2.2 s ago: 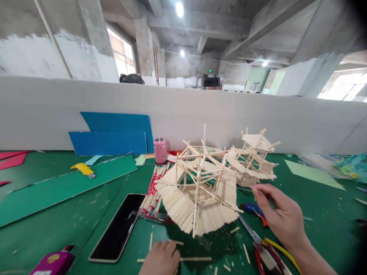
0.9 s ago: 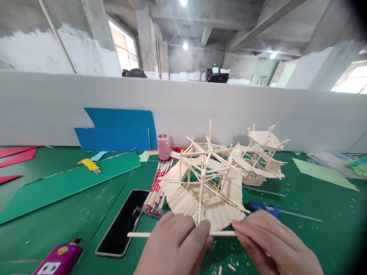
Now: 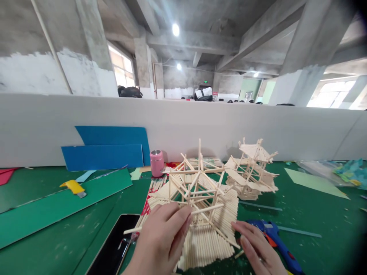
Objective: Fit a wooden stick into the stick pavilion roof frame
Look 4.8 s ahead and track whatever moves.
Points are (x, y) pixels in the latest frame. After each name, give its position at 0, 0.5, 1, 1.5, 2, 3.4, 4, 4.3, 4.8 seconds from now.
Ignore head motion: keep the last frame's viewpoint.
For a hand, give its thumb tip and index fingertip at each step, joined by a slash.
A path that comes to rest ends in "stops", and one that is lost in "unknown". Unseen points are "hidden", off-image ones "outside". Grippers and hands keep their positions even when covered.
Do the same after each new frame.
long wooden stick: (174, 219) (167, 204) (166, 195) (168, 189) stops
left hand: (185, 221)/(196, 214) (184, 206)/(188, 203) (183, 196)/(185, 194) (184, 189)/(188, 185) (187, 190)/(190, 185) (186, 190)/(189, 187) (187, 191)/(189, 189) (186, 190)/(189, 189) (186, 189)/(189, 188)
right hand: (240, 242)/(231, 229) (245, 214)/(239, 200) (225, 197)/(221, 184) (223, 195)/(218, 182) (221, 196)/(217, 183) (223, 189)/(215, 184) (222, 188)/(214, 183) (222, 189)/(214, 185) (221, 189)/(213, 182)

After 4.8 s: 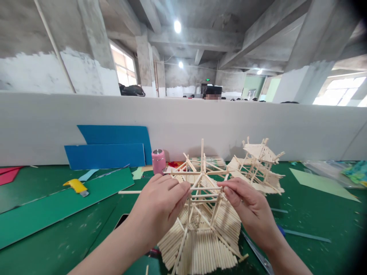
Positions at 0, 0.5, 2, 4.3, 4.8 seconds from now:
scissors with red and yellow handles: (265, 264) (265, 264) (265, 264) outside hidden
right hand: (226, 192)/(217, 184) (224, 191)/(216, 185) (221, 190)/(215, 186) outside unknown

